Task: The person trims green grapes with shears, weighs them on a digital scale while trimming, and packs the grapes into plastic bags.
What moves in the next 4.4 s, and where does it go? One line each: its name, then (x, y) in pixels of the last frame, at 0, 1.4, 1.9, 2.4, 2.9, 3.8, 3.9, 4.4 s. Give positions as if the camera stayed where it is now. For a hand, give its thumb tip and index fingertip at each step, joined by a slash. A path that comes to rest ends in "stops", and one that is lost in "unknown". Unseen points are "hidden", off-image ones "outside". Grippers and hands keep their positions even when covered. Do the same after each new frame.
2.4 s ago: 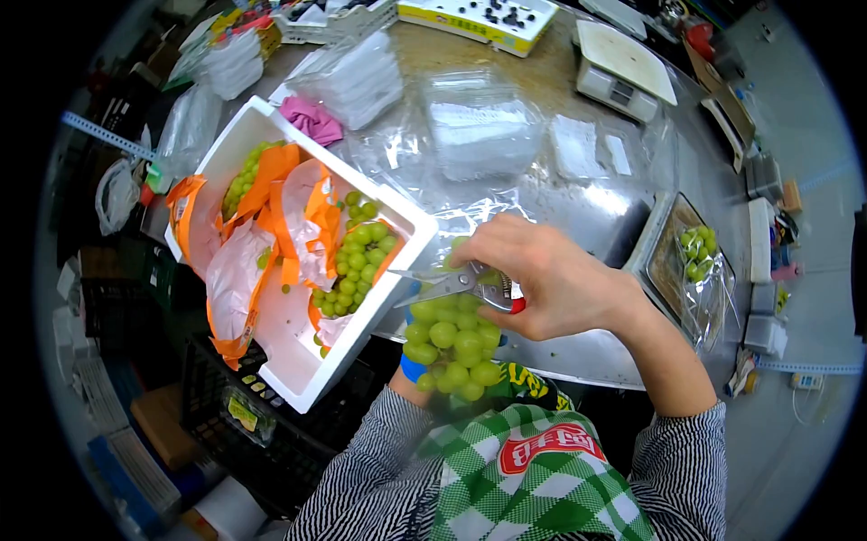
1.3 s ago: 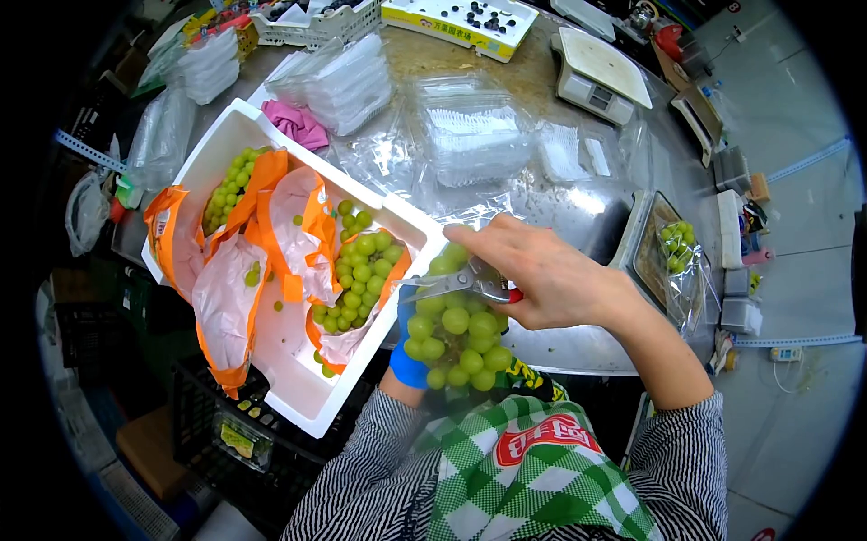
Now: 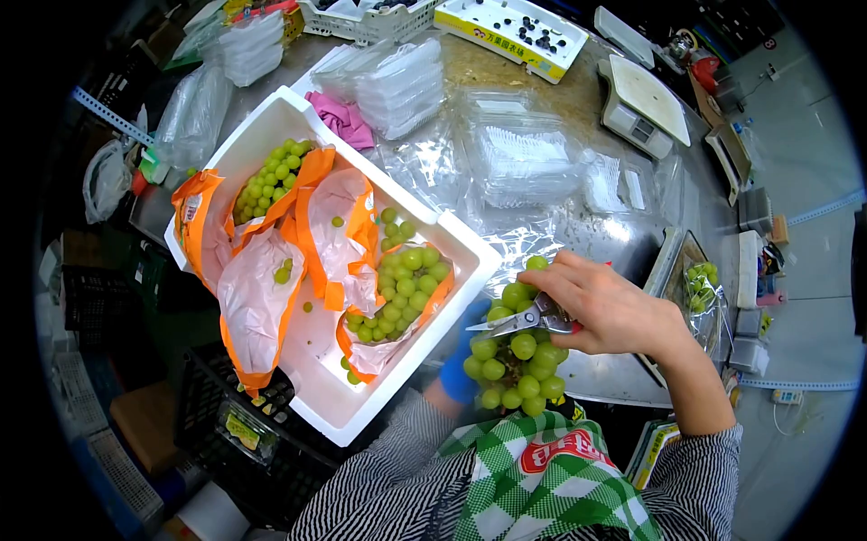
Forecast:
large bunch of green grapes: (519, 345) (542, 364) (556, 380) (564, 391) (579, 398) (599, 416) stops
red-handled shears: (538, 316) (624, 315) (628, 332) (630, 344) (647, 355) (669, 382) stops
left hand: (493, 301)/(533, 296) (560, 315)/(577, 327) (576, 337)/(593, 347) (585, 350)/(603, 359) (601, 353)/(621, 360) (625, 370)/(643, 373) (626, 375)/(641, 376) (616, 381)/(625, 376)
right hand: (555, 335)/(528, 277) (649, 303)/(652, 293) (648, 315)/(650, 306) (648, 328)/(645, 315) (665, 337)/(665, 328) (681, 366)/(685, 356) (681, 366)/(685, 356) (682, 363)/(678, 351)

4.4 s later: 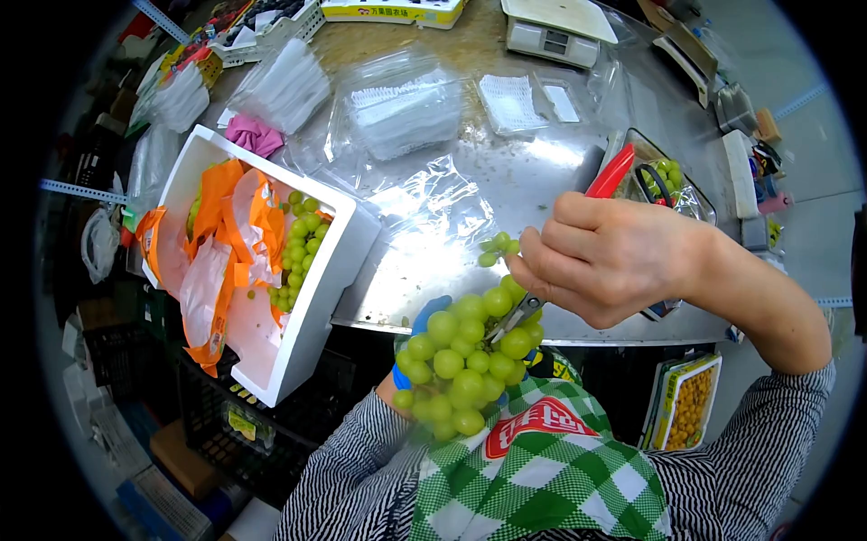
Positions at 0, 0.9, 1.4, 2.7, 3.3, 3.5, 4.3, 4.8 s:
large bunch of green grapes: (466, 357) (463, 360) (462, 361) (448, 274) (589, 237) (621, 228) (677, 172) (680, 186)
red-handled shears: (535, 300) (528, 307) (524, 307) (725, 277) (735, 235) (759, 208) (792, 240) (762, 264)
clear plastic bag of green grapes: (661, 181) (661, 181) (661, 181) (661, 181) (681, 187) (696, 185) (752, 229) (730, 244)
left hand: (474, 309)/(507, 304) (445, 298)/(501, 309) (446, 297)/(499, 306) (454, 246)/(493, 246) (597, 191)/(624, 199) (627, 184)/(650, 193) (707, 149)/(695, 149) (714, 190)/(694, 152)
right hand: (564, 271)/(537, 252) (560, 289)/(564, 271) (553, 286)/(545, 268) (681, 282)/(702, 265) (725, 228)/(729, 223) (752, 198)/(752, 192) (789, 226)/(791, 223) (761, 252)/(765, 253)

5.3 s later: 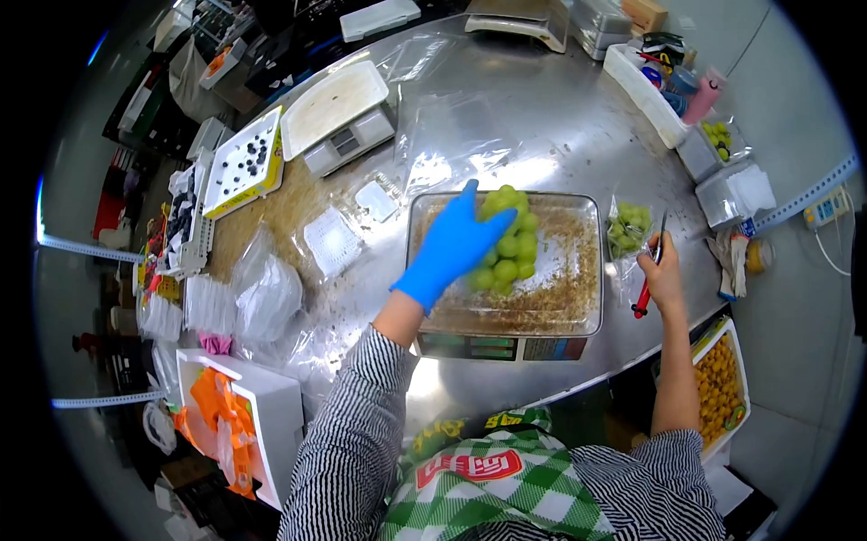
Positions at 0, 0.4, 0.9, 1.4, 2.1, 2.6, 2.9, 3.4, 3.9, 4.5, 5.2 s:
large bunch of green grapes: (504, 242) (527, 262) stops
red-handled shears: (654, 260) (638, 284) (617, 397) (523, 487) (615, 409) (617, 247) (569, 208) (563, 191) (565, 196) (567, 304) (570, 316)
left hand: (509, 216)/(471, 183) (363, 256)/(378, 244) (299, 345)/(320, 334) (368, 349)/(393, 344) (480, 336)/(495, 329) (502, 307)/(517, 300) (492, 302)/(498, 292) (475, 278)/(489, 275) (516, 321)/(508, 311) (524, 308)/(504, 298) (529, 323)/(508, 306)
right hand: (644, 255)/(653, 246) (626, 282)/(637, 269) (614, 387)/(611, 378) (513, 498)/(522, 472) (598, 432)/(590, 404) (597, 265)/(594, 257) (550, 226)/(554, 210) (548, 197)/(544, 202) (548, 203)/(544, 202) (566, 337)/(560, 319) (571, 342)/(596, 341)

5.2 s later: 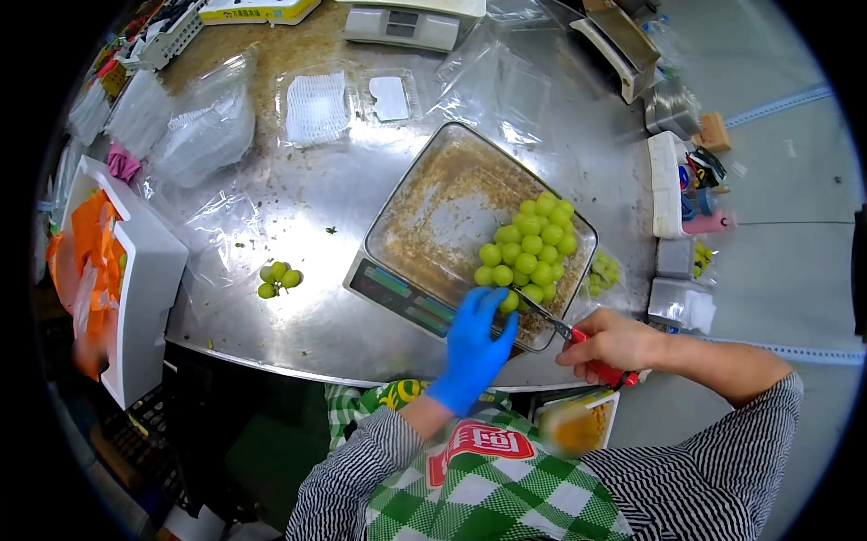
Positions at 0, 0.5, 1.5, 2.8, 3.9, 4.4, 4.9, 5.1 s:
red-handled shears: (568, 333) (566, 328) (550, 350) (529, 349) (542, 385) (529, 394) (537, 354) (535, 350)
left hand: (513, 316)/(504, 290) (512, 319)/(506, 292) (262, 299)/(249, 284) (506, 297)/(502, 274) (92, 265)/(91, 265) (372, 338)/(381, 326) (489, 310)/(489, 302) (492, 302)/(495, 304)
right hand: (562, 358)/(577, 366) (560, 354)/(586, 363) (540, 379)/(547, 390) (511, 366)/(509, 375) (527, 404)/(514, 395) (514, 412)/(510, 402) (524, 376)/(529, 378) (524, 371)/(533, 380)

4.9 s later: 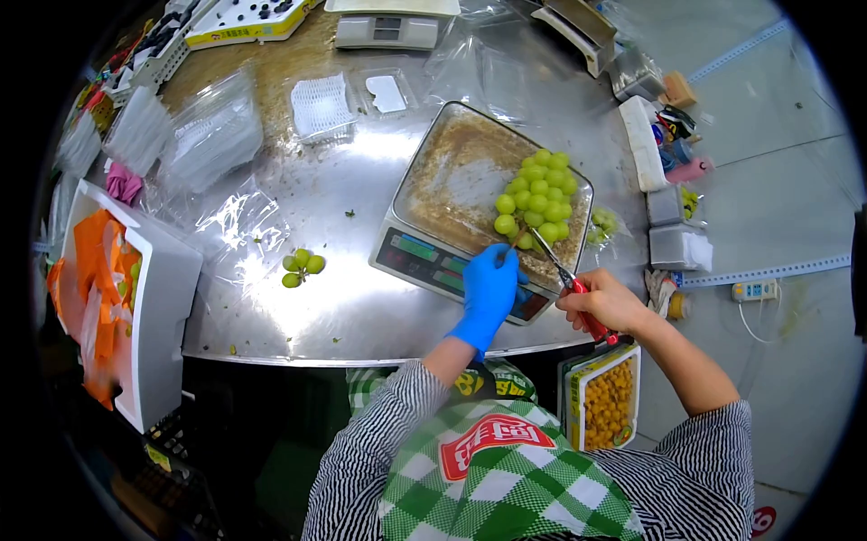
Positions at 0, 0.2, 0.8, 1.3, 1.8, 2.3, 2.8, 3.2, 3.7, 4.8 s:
red-handled shears: (569, 281) (567, 277) (562, 262) (576, 269) (555, 341) (531, 355) (594, 321) (610, 285) (552, 286) (531, 277)
left hand: (516, 252)/(513, 250) (517, 245)/(519, 250) (517, 247)/(517, 252) (501, 266)/(503, 269) (141, 337)/(151, 336) (113, 319)/(119, 323) (431, 268)/(440, 253) (506, 221)/(501, 208) (513, 214)/(504, 206) (511, 215)/(501, 207)
right hand: (562, 304)/(566, 309) (562, 298)/(571, 308) (558, 282)/(572, 292) (582, 291)/(589, 289) (536, 364)/(533, 338) (508, 373)/(509, 346) (577, 330)/(572, 313) (596, 302)/(586, 289) (540, 300)/(538, 309) (516, 293)/(515, 305)

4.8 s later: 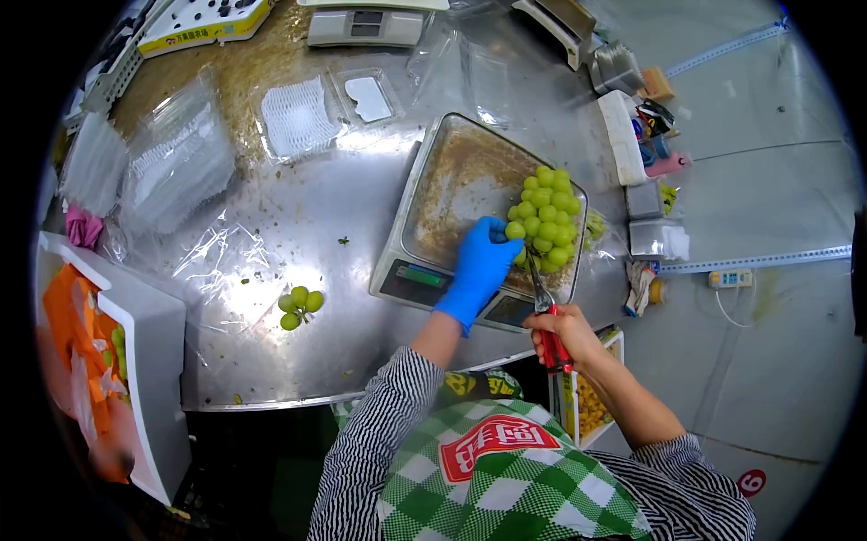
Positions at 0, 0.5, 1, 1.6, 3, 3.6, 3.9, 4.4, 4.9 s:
red-handled shears: (545, 304) (551, 315) (552, 333) (550, 337) (596, 261) (598, 274) (600, 280) (596, 278) (580, 242)
left hand: (521, 241)/(508, 231) (526, 244)/(514, 237) (521, 246)/(508, 237) (520, 243)/(511, 235) (552, 244)/(522, 218) (552, 246)/(521, 216) (533, 241)/(504, 213) (559, 249)/(526, 225) (557, 244)/(525, 219)
right hand: (532, 321)/(530, 332) (539, 329)/(535, 342) (542, 348)/(535, 353) (541, 354)/(532, 357) (576, 272)/(577, 254) (581, 285)/(578, 266) (585, 293)/(581, 274) (577, 282)/(585, 261) (564, 256)/(587, 235)

